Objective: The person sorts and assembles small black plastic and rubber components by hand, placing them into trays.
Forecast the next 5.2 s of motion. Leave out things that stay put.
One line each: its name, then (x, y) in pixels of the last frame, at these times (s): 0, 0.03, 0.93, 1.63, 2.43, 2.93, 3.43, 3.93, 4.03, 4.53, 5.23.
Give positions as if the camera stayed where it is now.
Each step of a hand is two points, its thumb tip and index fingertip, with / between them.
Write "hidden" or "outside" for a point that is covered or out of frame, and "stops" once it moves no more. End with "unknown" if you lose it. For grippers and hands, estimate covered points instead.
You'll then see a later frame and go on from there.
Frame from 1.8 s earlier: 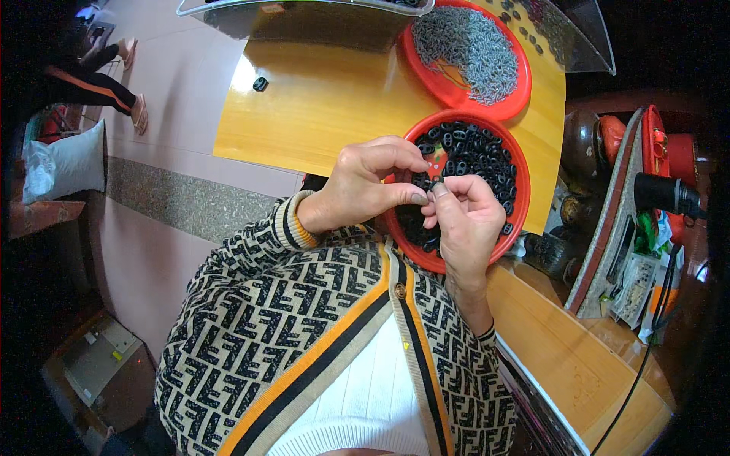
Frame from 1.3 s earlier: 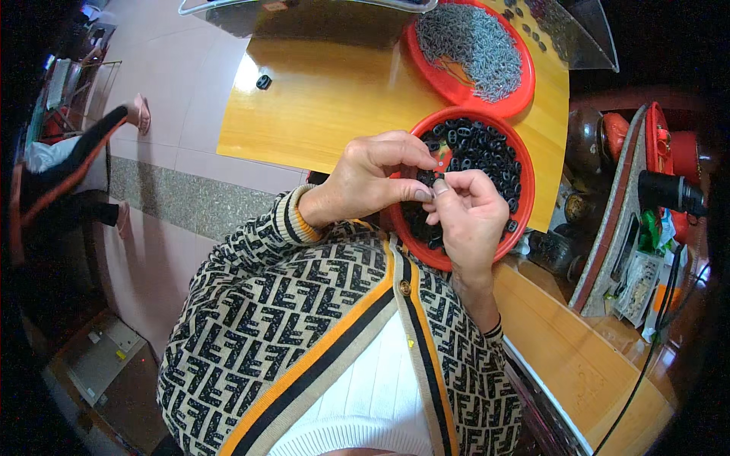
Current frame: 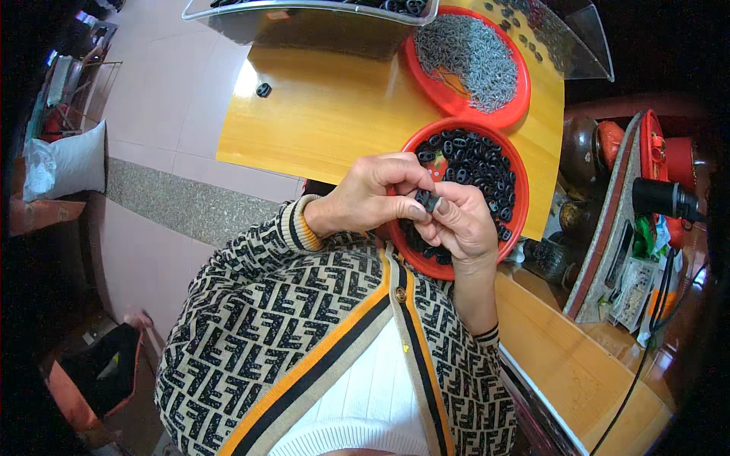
black plastic cord-lock insert: hidden hidden hidden hidden hidden (413, 180) (430, 178) (425, 160) stops
small metal spring: hidden hidden hidden hidden hidden hidden (411, 117) (413, 157) (415, 157) (413, 158) (416, 163)
left hand: (423, 213)/(425, 192) (423, 214)/(425, 194) (414, 188)/(421, 158) (399, 195)/(408, 185) (424, 72)/(421, 72) (432, 75)/(432, 74) (403, 115)/(413, 113) (404, 152)/(412, 151) (404, 151)/(414, 149) (401, 152)/(411, 150) (407, 164)/(411, 158)
right hand: (444, 201)/(419, 198) (444, 201)/(419, 198) (462, 158)/(460, 168) (470, 219)/(471, 213) (423, 201)/(420, 198) (422, 189)/(420, 180) (433, 182)/(430, 169) (428, 169)/(429, 162) (427, 170)/(426, 161) (427, 167)/(428, 160) (423, 172)/(425, 166)

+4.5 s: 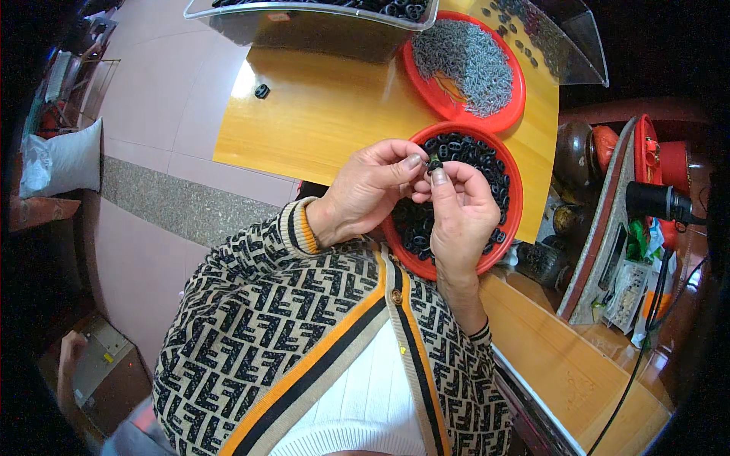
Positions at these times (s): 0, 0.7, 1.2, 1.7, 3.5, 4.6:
black plastic cord-lock insert: (435, 164) (432, 165) (429, 180) (462, 197) (442, 189) (444, 195)
black plastic cord-lock shell: hidden hidden hidden hidden (415, 183) (431, 195)
left hand: (414, 156)/(423, 154) (419, 168)/(423, 162) (421, 184)/(423, 184) (427, 159)/(433, 145) (408, 188)/(425, 173) (429, 206)/(440, 183)
right hand: (439, 171)/(439, 165) (434, 176)/(436, 171) (429, 190)/(434, 187) (464, 202)/(465, 195) (447, 195)/(447, 184) (444, 201)/(449, 194)

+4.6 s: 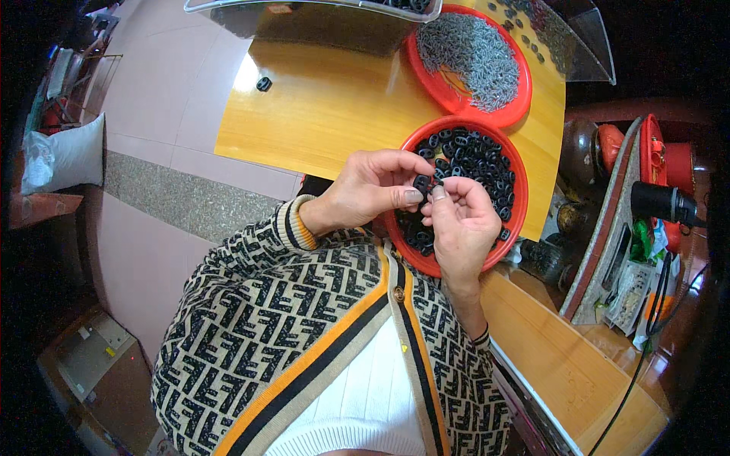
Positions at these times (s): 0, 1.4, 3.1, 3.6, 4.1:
black plastic cord-lock insert: (436, 184) (429, 180) (433, 204) (427, 188) hidden
black plastic cord-lock shell: (422, 184) (417, 181) (428, 202) (422, 186) (423, 181)
left hand: (419, 195)/(432, 171) (416, 194)/(428, 169) (422, 215)/(437, 189) (419, 198)/(433, 175) (419, 193)/(432, 169)
right hand: (436, 190)/(441, 183) (434, 184)/(431, 179) (439, 204)/(429, 197) (433, 187)/(427, 186) (429, 190)/(426, 187)

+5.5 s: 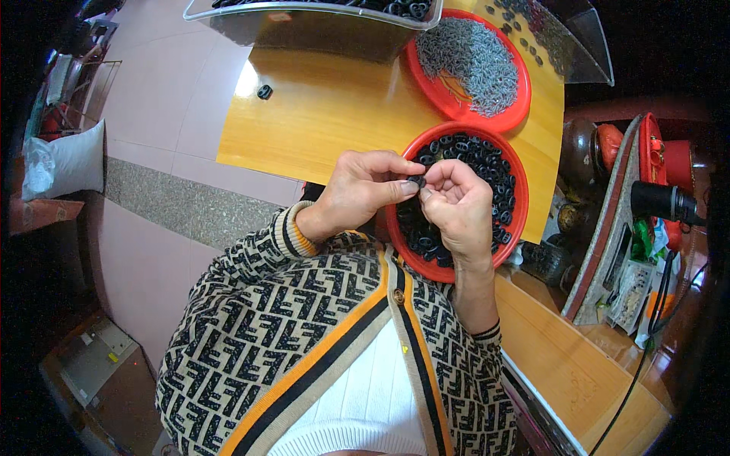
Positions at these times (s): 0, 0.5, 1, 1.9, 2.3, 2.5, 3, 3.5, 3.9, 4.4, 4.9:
black plastic cord-lock insert: hidden hidden (447, 158) (443, 172) (443, 175) (443, 175) (438, 181) (436, 181) (430, 183) (428, 210) (429, 205)
black plastic cord-lock shell: (416, 181) (418, 180) (394, 144) (421, 184) (423, 186) (425, 185) (417, 177) (420, 180) (420, 184) (421, 207) (422, 203)
left hand: (413, 189)/(423, 170) (413, 186)/(422, 170) (387, 141)/(396, 132) (412, 185)/(427, 172) (414, 187)/(427, 176) (416, 187)/(428, 174) (415, 191)/(427, 164) (418, 191)/(428, 165) (419, 196)/(429, 172) (416, 223)/(431, 198) (420, 217)/(433, 196)
right hand: (423, 192)/(426, 180) (420, 184)/(424, 180) (456, 168)/(452, 163) (454, 172)/(444, 165) (447, 180)/(441, 165) (447, 182)/(442, 167) (441, 186)/(441, 176) (439, 185)/(438, 177) (435, 186)/(431, 180) (435, 209)/(420, 197) (435, 206)/(425, 197)

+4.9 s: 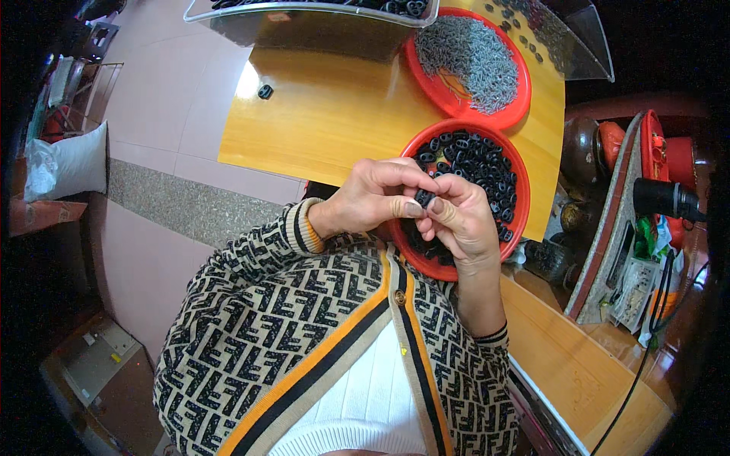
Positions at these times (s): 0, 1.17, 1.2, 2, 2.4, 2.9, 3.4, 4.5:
left hand: (421, 212)/(434, 192) (399, 187)/(404, 166) (398, 187)/(403, 166) (399, 214)/(408, 176) (400, 203)/(405, 175) (402, 196)/(405, 174) (399, 181)/(403, 163) (390, 124)/(394, 103)
right hand: (436, 202)/(426, 193) (501, 151)/(501, 145) (490, 164)/(492, 158) (440, 231)/(443, 201) (447, 224)/(449, 210) (438, 217)/(434, 204) (431, 216)/(430, 208) (474, 185)/(478, 174)

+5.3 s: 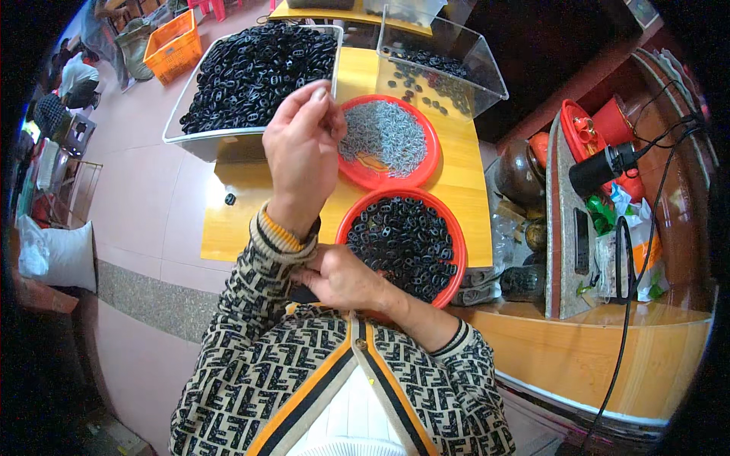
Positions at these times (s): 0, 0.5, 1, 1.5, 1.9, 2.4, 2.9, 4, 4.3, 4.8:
black plastic cord-lock insert: hidden hidden hidden (485, 227) (482, 232) (473, 234) (472, 235) (438, 240) (403, 241) (374, 248)
left hand: (320, 93)/(328, 82) (302, 83)/(299, 71) (249, 143)/(230, 123) (262, 134)/(248, 105) (258, 124)/(243, 101) (242, 128)/(234, 115) (239, 137)/(231, 124) (366, 164)/(365, 163) (364, 181)/(363, 178) (353, 248)/(356, 236)
right hand: (294, 278)/(287, 264) (296, 303)/(307, 299) (412, 244)/(412, 238) (478, 225)/(481, 219) (477, 230)/(483, 223) (467, 232)/(472, 225) (466, 234)/(470, 227) (439, 242)/(438, 235) (407, 241)/(401, 237) (377, 251)/(373, 243)

